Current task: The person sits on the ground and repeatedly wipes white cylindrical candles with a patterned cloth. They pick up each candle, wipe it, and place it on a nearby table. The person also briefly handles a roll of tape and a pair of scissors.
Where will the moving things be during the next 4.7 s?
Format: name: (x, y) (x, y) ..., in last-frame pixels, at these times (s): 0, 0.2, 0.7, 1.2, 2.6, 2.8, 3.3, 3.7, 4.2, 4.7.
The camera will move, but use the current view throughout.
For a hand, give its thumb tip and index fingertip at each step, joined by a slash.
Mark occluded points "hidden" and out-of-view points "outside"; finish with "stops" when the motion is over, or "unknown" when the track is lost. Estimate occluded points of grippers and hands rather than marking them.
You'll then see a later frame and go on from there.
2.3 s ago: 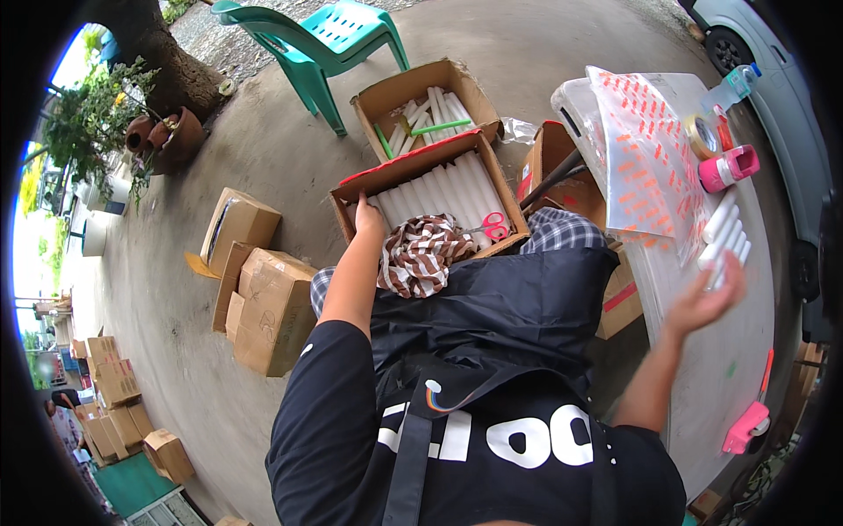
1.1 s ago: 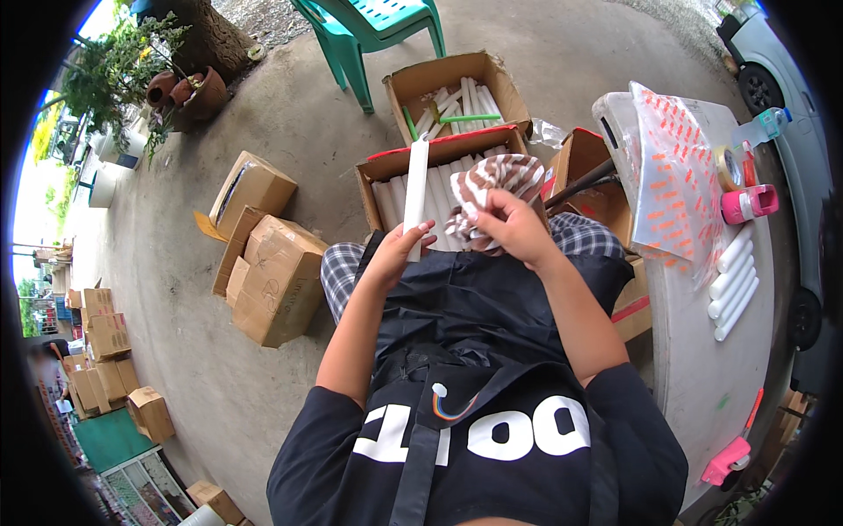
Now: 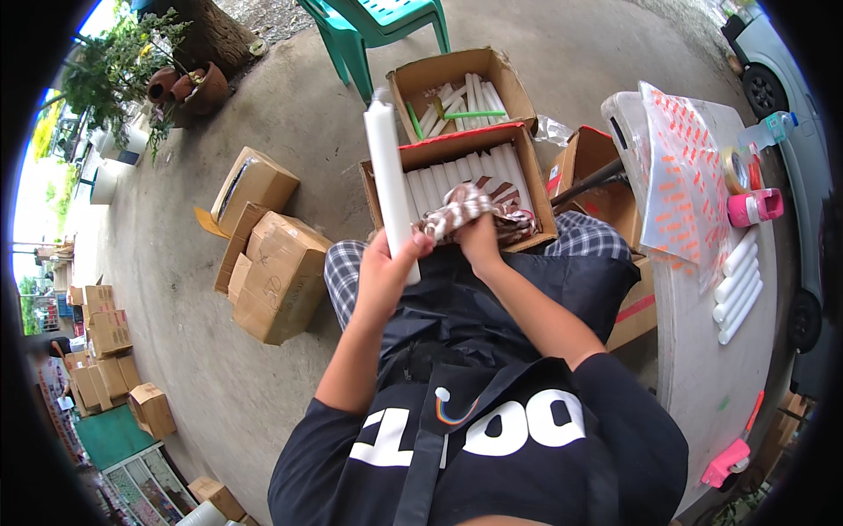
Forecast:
white candle: (390, 187) (442, 210) (484, 237) (492, 224) (447, 232) (465, 235) (479, 199) (486, 237) (486, 199) (433, 235)
brown and white striped cloth: (474, 214) (495, 198) (479, 192) (507, 194) (476, 221) (502, 196) (454, 216) (497, 193) (486, 195) (467, 213)
left hand: (419, 236)/(420, 234) (449, 275)/(447, 267) (473, 272)/(466, 244) (465, 257)/(460, 231) (416, 203)/(399, 228) (423, 233)/(431, 266) (447, 229)/(460, 260) (466, 259)/(472, 287) (448, 223)/(443, 216) (417, 173)/(407, 147)
right hand: (461, 212)/(462, 193) (477, 179)/(478, 162) (529, 171)/(504, 171) (539, 168)/(514, 164) (476, 214)/(474, 204) (534, 156)/(520, 157) (473, 192)/(463, 187) (528, 159)/(508, 164) (494, 177)/(473, 176) (447, 237)/(441, 217)

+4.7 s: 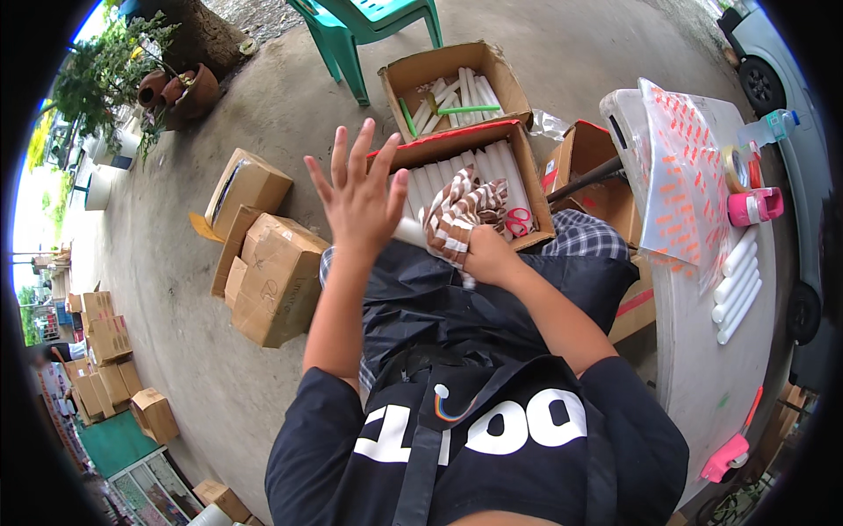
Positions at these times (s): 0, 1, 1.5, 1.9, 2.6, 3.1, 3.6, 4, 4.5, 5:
white candle: (428, 238) (459, 254) (459, 242) (374, 251) (365, 256) (367, 251) (376, 250) stops
brown and white striped cloth: (462, 214) (475, 204) (494, 183) (463, 223) (453, 236) stops
pink-handled scissors: (515, 218) (515, 218) (515, 218) (515, 218) (513, 226) (511, 222) (465, 253) (450, 245) stops
left hand: (410, 178)/(399, 150) (452, 268)/(447, 300) (428, 251)/(448, 281) (403, 235)/(406, 225) (356, 241)/(380, 226) (358, 233)/(383, 229) (380, 221)/(397, 223) (395, 220)/(409, 225) (385, 220)/(400, 223) (388, 220)/(404, 224)
right hand: (442, 241)/(436, 220) (491, 180)/(473, 180) (498, 165)/(486, 161) (445, 240)/(439, 218) (507, 212)/(506, 211) (517, 212)/(520, 207) (457, 260)/(465, 229) (447, 263)/(460, 234) (448, 269)/(458, 239) (454, 267)/(458, 243)

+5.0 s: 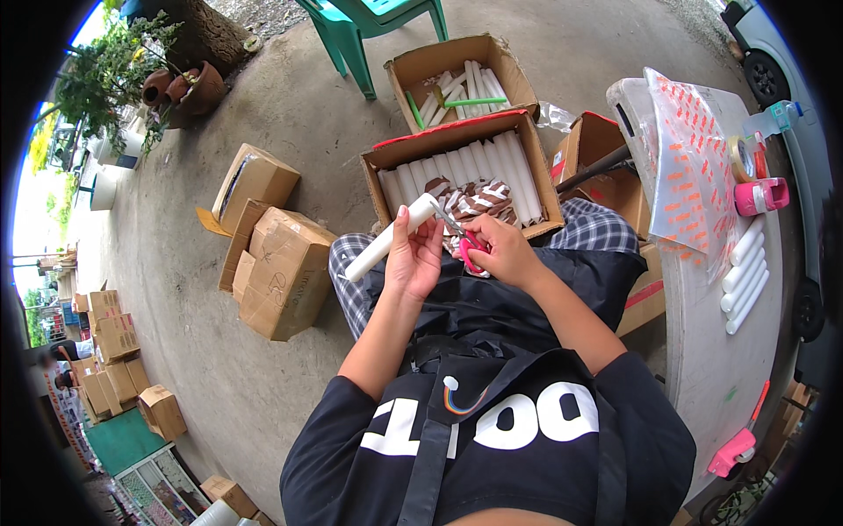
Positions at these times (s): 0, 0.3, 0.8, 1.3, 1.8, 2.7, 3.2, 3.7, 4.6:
white candle: (391, 237) (391, 238) (467, 185) (787, 318) (747, 311) stops
white candle: hidden hidden hidden hidden (405, 205) (389, 230) (457, 207) (482, 246) (472, 243)
brown and white striped cloth: (474, 209) (474, 209) (474, 209) (474, 209) (474, 209) (470, 203) (521, 220) (505, 196) (498, 189)
pink-handled scissors: (462, 237) (460, 236) (491, 215) (528, 210) stops
left hand: (399, 208)/(414, 212) (405, 209)/(418, 214) (489, 246)/(476, 231) (408, 180)/(402, 161) (397, 192)/(396, 174) (368, 287)/(386, 306) (461, 275)/(451, 274) (473, 300)/(473, 288) (405, 254)/(409, 212)
right hand: (465, 254)/(468, 231) (465, 250)/(467, 228) (489, 223)/(490, 195) (774, 318)/(782, 317) (751, 308)/(751, 307) (502, 166)/(480, 169) (509, 209)/(513, 171) (507, 174)/(513, 159) (551, 153)/(504, 164)

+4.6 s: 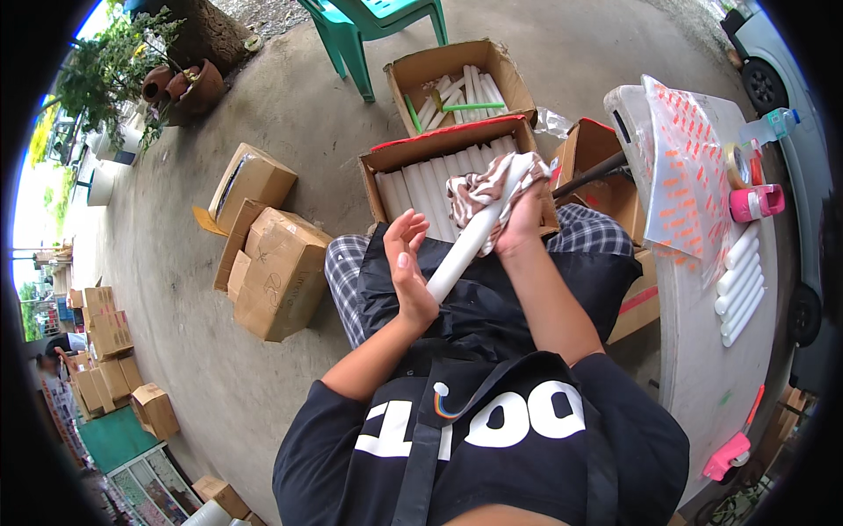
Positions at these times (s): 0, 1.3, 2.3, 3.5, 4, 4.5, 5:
white candle: (468, 246) (457, 184) (476, 185) (476, 201) (458, 267) (392, 258) (394, 241)
brown and white striped cloth: (495, 192) (456, 222) (464, 228) (450, 241) (479, 202) (456, 219) (456, 219)
pink-handled scissors: (531, 215) (531, 215) (531, 215) (531, 215) (531, 215) (531, 215) (516, 224)
left hand: (401, 256)/(406, 214) (418, 223)/(438, 220) (414, 225)/(410, 212) (430, 245)/(443, 276) (440, 260)/(466, 282) (399, 254)/(408, 248) (375, 238)/(401, 234)
right hand: (547, 158)/(501, 168) (433, 228)/(439, 204) (446, 227)/(444, 210) (460, 210)/(456, 205) (492, 163)/(482, 176) (517, 209)/(516, 203) (519, 205)/(521, 201)

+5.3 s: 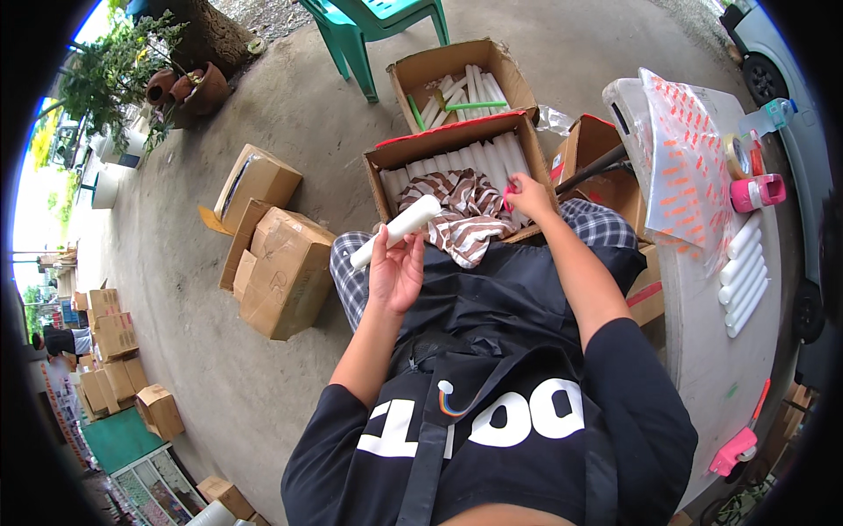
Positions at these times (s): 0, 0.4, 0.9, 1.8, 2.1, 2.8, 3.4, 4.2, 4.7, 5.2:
white candle: (396, 231) (402, 225) (413, 234) (412, 232) (414, 230) (416, 227) (437, 233) (436, 243) (453, 249) (462, 257)
pink-handled scissors: (508, 196) (492, 230) (498, 226) (494, 222) (491, 224) (492, 238) (506, 202) (499, 234) (491, 246) (492, 242)
left hand: (378, 229)/(408, 225) (383, 223)/(412, 220) (400, 228)/(426, 228) (398, 226)/(422, 228) (399, 225)/(424, 227) (426, 251)/(407, 251) (429, 266)/(411, 263) (437, 268)/(429, 244) (433, 223)/(446, 221) (455, 227)/(464, 227)
right hand: (509, 196)/(512, 180) (481, 247)/(475, 209) (483, 245)/(476, 214) (488, 245)/(479, 218) (488, 245)/(478, 215) (472, 251)/(480, 224) (491, 207)/(487, 204) (489, 240)/(482, 229) (485, 259)/(475, 246) (495, 245)/(485, 235)

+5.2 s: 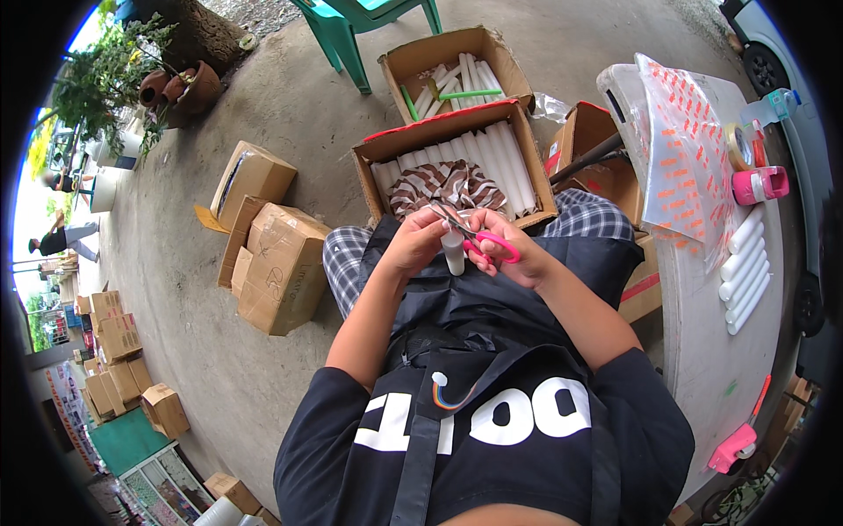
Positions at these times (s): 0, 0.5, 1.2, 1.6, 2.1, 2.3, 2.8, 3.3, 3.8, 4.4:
white candle: (453, 251) (432, 248) (777, 287) (738, 334) (746, 326) stops
white candle: hidden hidden hidden hidden (407, 171) (403, 202) (364, 239) (375, 239) (388, 205) (460, 233)
brown and white striped cloth: (444, 189) (444, 189) (444, 189) (444, 189) (444, 189) (456, 203) (472, 194) (495, 187) (519, 187) (460, 197)
pink-handled scissors: (478, 239) (513, 189) (512, 205) (512, 205) (512, 205) (512, 205) (512, 205) (512, 205) (512, 205) hidden
left hand: (444, 221)/(453, 221) (401, 198)/(405, 198) (413, 161)/(408, 153) (405, 170)/(403, 153) (417, 176)/(405, 164) (413, 216)/(396, 199) (348, 239)/(370, 249) (367, 287)/(377, 279) (395, 277)/(382, 256) (448, 294)/(459, 291)
right hand: (483, 241)/(475, 229) (489, 211)/(487, 197) (760, 309)/(773, 307) (748, 329)/(751, 328) (577, 219)/(581, 193) (454, 245)/(466, 232) (559, 188)/(538, 162) (590, 172)/(584, 144) (535, 160)/(512, 139) (500, 154)/(467, 154)

